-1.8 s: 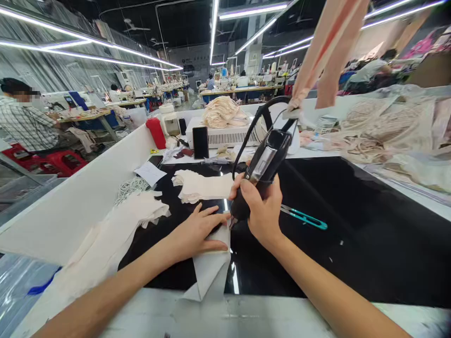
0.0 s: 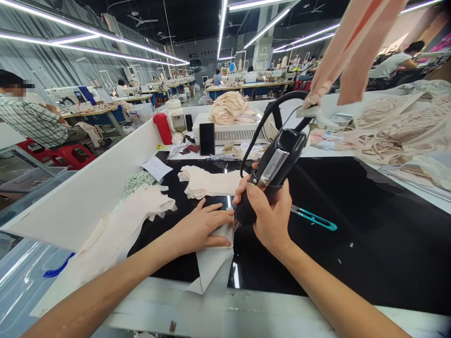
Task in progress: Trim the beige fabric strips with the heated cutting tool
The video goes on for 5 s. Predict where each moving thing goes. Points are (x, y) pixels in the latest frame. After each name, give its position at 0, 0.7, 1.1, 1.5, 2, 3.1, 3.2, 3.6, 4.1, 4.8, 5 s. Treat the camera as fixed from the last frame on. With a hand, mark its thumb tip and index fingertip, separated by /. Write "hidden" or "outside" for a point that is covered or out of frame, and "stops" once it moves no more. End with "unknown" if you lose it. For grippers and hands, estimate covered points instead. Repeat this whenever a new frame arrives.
black heated cutting tool: (270, 174) (274, 180) (280, 179) (287, 174) (291, 174) (311, 190) (308, 191) (279, 157) (263, 157) (267, 162) (270, 162)
beige fabric piece: (215, 254) (214, 254) (215, 254) (219, 244) (211, 245) (218, 248) (219, 248) (219, 251) stops
left hand: (229, 247)/(235, 227) (228, 247)/(236, 226) (228, 243)/(234, 224) (218, 254)/(222, 255) (201, 233)/(222, 240) (219, 225)/(228, 224) (219, 226)/(228, 224) (220, 227)/(228, 224) stops
right hand: (245, 184)/(253, 178) (248, 192)/(255, 182) (253, 188)/(260, 179) (260, 183)/(267, 174) (262, 185)/(270, 172) (281, 201)/(290, 179) (281, 199)/(290, 180) (250, 169)/(263, 159) (240, 166)/(252, 154) (245, 170)/(256, 159) (243, 172)/(255, 164)

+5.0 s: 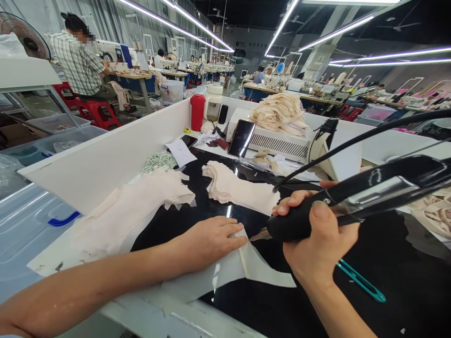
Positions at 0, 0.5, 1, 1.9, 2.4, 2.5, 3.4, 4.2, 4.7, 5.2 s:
black heated cutting tool: (357, 198) (399, 214) (396, 212) (408, 227) outside outside outside (442, 242) (431, 235) outside
beige fabric piece: (229, 265) (233, 266) (233, 260) (232, 263) (223, 249) (222, 248) (221, 246) (220, 245) (221, 244) (231, 257)
left hand: (233, 240)/(245, 241) (239, 247)/(251, 252) (238, 254)/(247, 255) (239, 256)/(248, 255) (249, 272)/(262, 275) (250, 274)/(262, 280) (251, 271)/(263, 276) (256, 275)/(265, 274) (258, 281)/(268, 271) (251, 247)/(253, 246)
right hand: (308, 197)/(320, 190) (337, 208)/(345, 195) (327, 207)/(332, 192) (328, 214)/(336, 201) (379, 242)/(393, 224) (380, 248)/(394, 229) (369, 237)/(378, 219) (347, 222)/(360, 210) (349, 218)/(359, 206) (396, 233)/(417, 217)

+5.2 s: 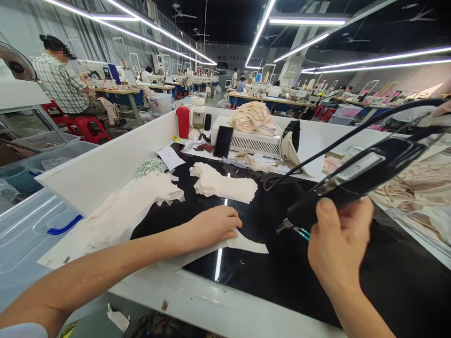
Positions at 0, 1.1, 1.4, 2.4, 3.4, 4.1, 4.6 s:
black heated cutting tool: (352, 180) (372, 214) stops
beige fabric piece: (218, 242) (219, 256) (215, 240) (226, 189) (218, 188) stops
beige fabric piece: hidden hidden hidden hidden (145, 204) (175, 243) (163, 275)
left hand: (236, 233)/(238, 233) (248, 240)/(222, 238) (238, 212)/(217, 222) (216, 172)/(207, 179) (157, 181)/(154, 184) (184, 225)/(185, 215) (174, 239)/(172, 244)
right hand: (320, 197)/(338, 187) (237, 203)/(233, 205) (238, 189)/(228, 192) (246, 179)/(246, 177) (218, 212)/(219, 211) (186, 237)/(181, 220) (150, 304)/(162, 275)

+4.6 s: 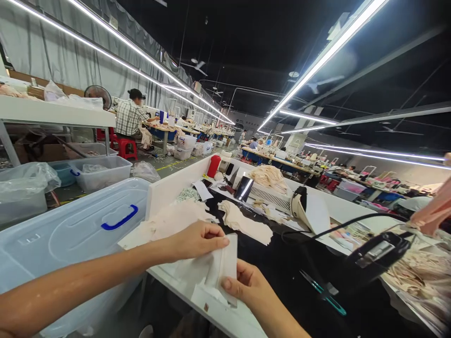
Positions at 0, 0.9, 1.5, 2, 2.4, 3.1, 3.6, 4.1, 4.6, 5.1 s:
beige fabric piece: (218, 270) (216, 279) (232, 302) (254, 336) outside outside (235, 325) (227, 293) (234, 257) (258, 250)
left hand: (233, 244)/(221, 252) (241, 247)/(220, 255) (260, 275)/(230, 274) (281, 299)/(244, 294) outside/(263, 313) (306, 330)/(253, 306) (269, 296)/(231, 289) (251, 270)/(225, 270) (254, 238)/(235, 244) (255, 244)/(252, 246)
right hand: (220, 280)/(210, 275) (216, 311)/(223, 316) outside outside outside outside outside outside/(237, 336) (232, 279)/(241, 283) (248, 247)/(242, 245)

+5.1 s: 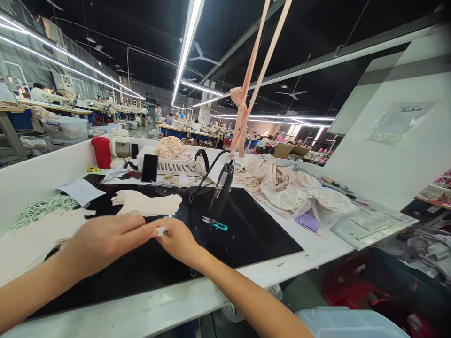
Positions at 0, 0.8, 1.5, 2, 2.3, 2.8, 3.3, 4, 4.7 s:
black heated cutting tool: (222, 189) (222, 189) (222, 189) (222, 189) (222, 189) (222, 189) (222, 189) (226, 190) (213, 189)
beige fabric piece: (159, 231) (144, 249) (137, 258) (129, 255) (131, 254) (132, 252) (135, 246) (136, 250) (138, 252)
left hand: (144, 232)/(150, 232) (156, 264)/(161, 272) unknown
right hand: (152, 233)/(146, 236) (160, 243)/(154, 237) (162, 251)/(157, 250) (159, 254)/(154, 249) (165, 247)/(162, 247) (162, 250)/(159, 249) (169, 249)/(159, 246) (213, 201)/(226, 187) (193, 196)/(206, 192)

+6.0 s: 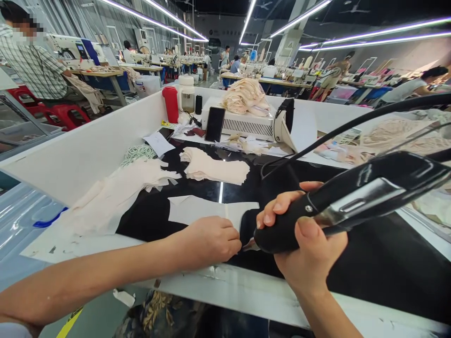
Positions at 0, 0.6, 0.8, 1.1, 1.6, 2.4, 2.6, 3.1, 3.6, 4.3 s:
black heated cutting tool: (345, 203) (337, 201) (337, 202) (338, 204) (340, 203) (342, 203) (342, 203) (342, 204) (344, 206) (336, 205)
left hand: (238, 245)/(230, 250) (241, 244)/(235, 246) (241, 244)/(235, 246) (241, 244)/(236, 245) (241, 244)/(237, 244) (242, 249)/(238, 245) (241, 246)/(237, 244) (239, 236)/(236, 238) (237, 236)/(239, 242) (236, 247)/(238, 242)
right hand: (300, 213)/(303, 190) (294, 207)/(305, 184) (295, 208)/(306, 185) (294, 211)/(307, 188) (294, 207)/(309, 186) (294, 205)/(312, 188) (294, 205)/(310, 188) (289, 207)/(307, 189) (293, 212)/(309, 191) (293, 211)/(309, 190)

